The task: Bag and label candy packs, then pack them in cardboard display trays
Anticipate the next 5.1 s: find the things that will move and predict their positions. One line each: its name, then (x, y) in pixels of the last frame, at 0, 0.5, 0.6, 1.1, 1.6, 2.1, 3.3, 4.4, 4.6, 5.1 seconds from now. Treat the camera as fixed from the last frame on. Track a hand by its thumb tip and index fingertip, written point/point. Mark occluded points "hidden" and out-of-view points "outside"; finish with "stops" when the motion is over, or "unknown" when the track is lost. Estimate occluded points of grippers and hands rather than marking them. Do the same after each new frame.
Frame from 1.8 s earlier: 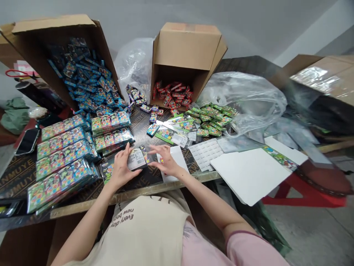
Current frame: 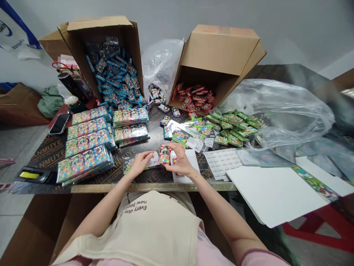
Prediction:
clear bag with green printed card: (142, 162) (143, 161) (144, 160) (145, 163) (145, 164) (146, 164) (139, 163) (152, 155) (159, 158) (159, 163)
green candy pack: hidden hidden hidden hidden (219, 133) (210, 138) (156, 158) hidden hidden hidden
left hand: (155, 155)/(156, 154) (149, 170)/(151, 147) (149, 169)/(149, 146) (153, 168)/(151, 150) (153, 167)/(151, 151) (159, 165)/(154, 149) (161, 158)/(161, 159) (156, 156)/(145, 137) (155, 149)/(155, 144) (149, 145)/(155, 151)
right hand: (165, 163)/(164, 146) (163, 170)/(160, 150) (161, 168)/(162, 146) (215, 141)/(217, 128) (223, 143)/(218, 130) (215, 142)/(211, 124) (155, 171)/(155, 144) (166, 146)/(174, 133) (167, 136)/(169, 133) (165, 145)/(170, 136)

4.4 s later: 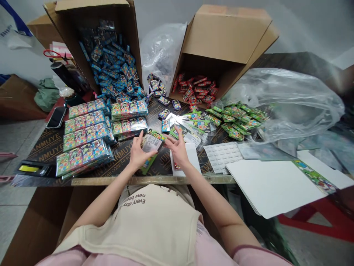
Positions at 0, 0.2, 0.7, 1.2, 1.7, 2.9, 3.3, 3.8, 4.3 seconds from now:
clear bag with green printed card: (150, 149) (157, 152) (158, 158) (159, 157) (159, 158) (155, 158) (152, 145) stops
white label sheet: (186, 160) (186, 160) (186, 160) (186, 160) (186, 160) (186, 151) (182, 140) (180, 171) (169, 145)
left hand: (156, 150)/(144, 131) (154, 143)/(154, 138) (148, 139)/(154, 145) (153, 140)/(152, 135) (155, 143)/(153, 140) (164, 148)/(162, 138) (166, 144)/(169, 145) (175, 170)/(173, 168) (166, 147)/(152, 131)
right hand: (165, 140)/(174, 126) (166, 129)/(168, 126) (164, 139)/(170, 130) (165, 142)/(166, 137) (162, 141)/(163, 139) (194, 142)/(196, 144) (195, 154)/(197, 137) (181, 154)/(177, 141) (176, 150)/(173, 143)

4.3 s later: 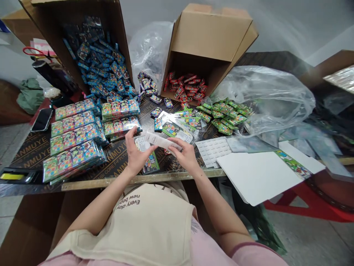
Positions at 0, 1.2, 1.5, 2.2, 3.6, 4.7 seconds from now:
clear bag with green printed card: (147, 156) (147, 156) (147, 156) (147, 156) (148, 155) (136, 132)
white label sheet: (160, 142) (159, 165) (160, 166) (151, 162) (175, 158) (175, 158)
left hand: (158, 144)/(144, 129) (155, 150)/(153, 154) (156, 152)/(153, 155) (146, 145)/(142, 150) (148, 142)/(149, 141) (121, 126)/(120, 126)
right hand: (168, 147)/(165, 140) (171, 149)/(168, 152) (167, 147)/(167, 132) (169, 153)/(163, 133) (151, 134)/(156, 112) (168, 128)/(175, 120)

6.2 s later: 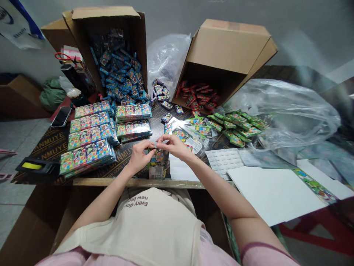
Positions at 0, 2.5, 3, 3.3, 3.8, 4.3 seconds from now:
clear bag with green printed card: (157, 160) (134, 126) stops
clear bag with green printed card: hidden (199, 130) (158, 146) (157, 158) (155, 164) (161, 157)
left hand: (155, 149)/(155, 150) (139, 134)/(146, 127) (151, 137)/(167, 138) (156, 151)/(165, 151) (159, 159)/(165, 156) (158, 153)/(152, 161)
right hand: (154, 144)/(159, 147) (206, 128)/(205, 132) (161, 149)/(168, 147) (162, 146)/(169, 136) (161, 160)/(159, 148) (162, 145)/(162, 144)

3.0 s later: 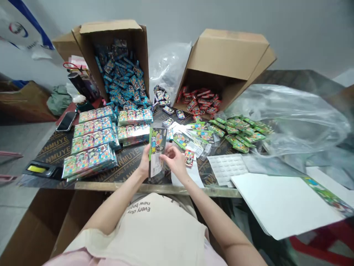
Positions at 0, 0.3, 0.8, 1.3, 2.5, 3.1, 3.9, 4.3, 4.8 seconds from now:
clear bag with green printed card: (158, 151) (157, 163) (155, 169) (161, 163) (159, 165) (159, 168) (160, 170) (147, 151) (139, 161)
left hand: (151, 142)/(167, 143) (156, 156)/(165, 156) (159, 164)/(165, 161) (158, 158)/(152, 166) (156, 151)/(157, 148) (158, 156)/(157, 156) (156, 161)/(159, 159) (130, 145)/(129, 144) (144, 177)/(155, 160)
right hand: (161, 154)/(168, 153) (162, 151)/(169, 141) (161, 165)/(160, 153) (162, 150)/(162, 150) (167, 148)/(166, 149) (164, 154)/(164, 155) (168, 160)/(164, 159) (189, 141)/(188, 138) (176, 151)/(174, 149)

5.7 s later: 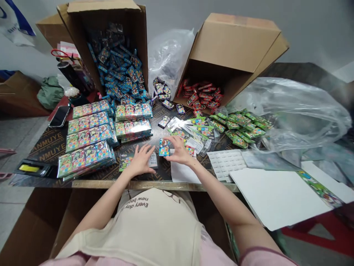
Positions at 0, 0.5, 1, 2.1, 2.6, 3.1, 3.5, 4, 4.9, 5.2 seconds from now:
clear bag with green printed card: (138, 161) (139, 160) (142, 161) (138, 159) (140, 159) (143, 156) (144, 159) (144, 159) (140, 163) (140, 163)
blue candy pack: (164, 147) (165, 161) (167, 161) hidden hidden hidden hidden hidden hidden hidden
purple candy pack: (164, 122) (164, 122) (164, 122) (159, 147) (171, 152) (170, 154) hidden hidden hidden hidden
red candy pack: hidden hidden hidden hidden hidden hidden hidden (187, 106) (154, 159) (156, 163)
left hand: (155, 170)/(155, 147) (150, 168)/(151, 143) (153, 170)/(154, 143) (158, 147)/(158, 149) (152, 169)/(152, 147) (152, 165)/(150, 142) (154, 165)/(155, 147) (155, 165)/(156, 148) (157, 149)/(153, 142) (162, 155)/(155, 143)
right hand: (165, 155)/(163, 140) (164, 171)/(161, 154) (163, 172)/(160, 150) (159, 160)/(167, 130) (168, 158)/(169, 142) (164, 165)/(170, 140) (181, 124)/(186, 115) (182, 108)/(190, 95) (168, 169)/(165, 163) (159, 174)/(157, 150)

